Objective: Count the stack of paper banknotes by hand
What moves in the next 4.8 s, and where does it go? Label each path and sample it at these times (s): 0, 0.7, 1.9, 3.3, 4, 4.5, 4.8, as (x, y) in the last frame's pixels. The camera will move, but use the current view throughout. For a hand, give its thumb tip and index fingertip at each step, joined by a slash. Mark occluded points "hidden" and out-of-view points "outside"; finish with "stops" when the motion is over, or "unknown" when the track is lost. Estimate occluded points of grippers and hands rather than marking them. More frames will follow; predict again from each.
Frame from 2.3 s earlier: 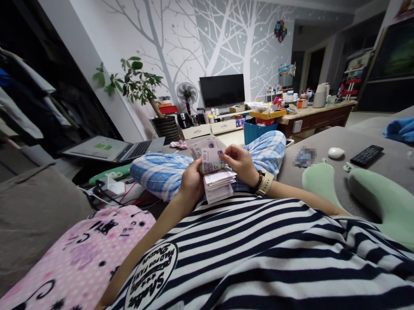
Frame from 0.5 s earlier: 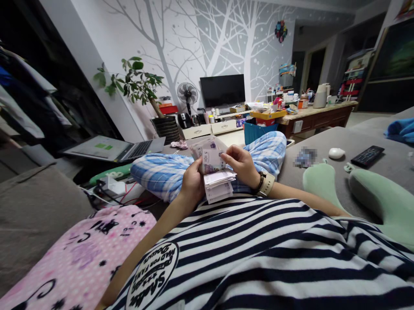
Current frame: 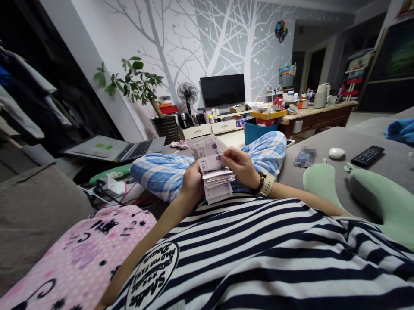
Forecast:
right hand: (220, 157)/(222, 162) (221, 152)/(229, 160) (220, 151)/(226, 159) (221, 150)/(227, 158) (286, 152)/(299, 150) unknown

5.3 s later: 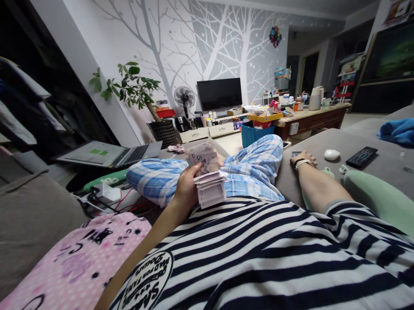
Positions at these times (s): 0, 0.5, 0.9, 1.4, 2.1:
right hand: (290, 155)/(297, 152) (291, 159)/(299, 153) (293, 154)/(308, 149) (232, 120)/(237, 110) (214, 161)/(219, 163)

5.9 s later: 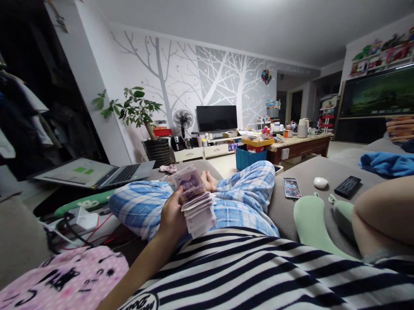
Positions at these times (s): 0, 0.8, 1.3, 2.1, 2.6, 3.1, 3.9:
stack of purple banknotes: (194, 201) (199, 198) (202, 201) stops
left hand: (186, 185)/(191, 183) (187, 186)/(191, 187) (191, 188)/(193, 191) (193, 189)/(198, 188) (194, 190)/(197, 193) (194, 190)/(197, 194) (197, 191)/(199, 190)

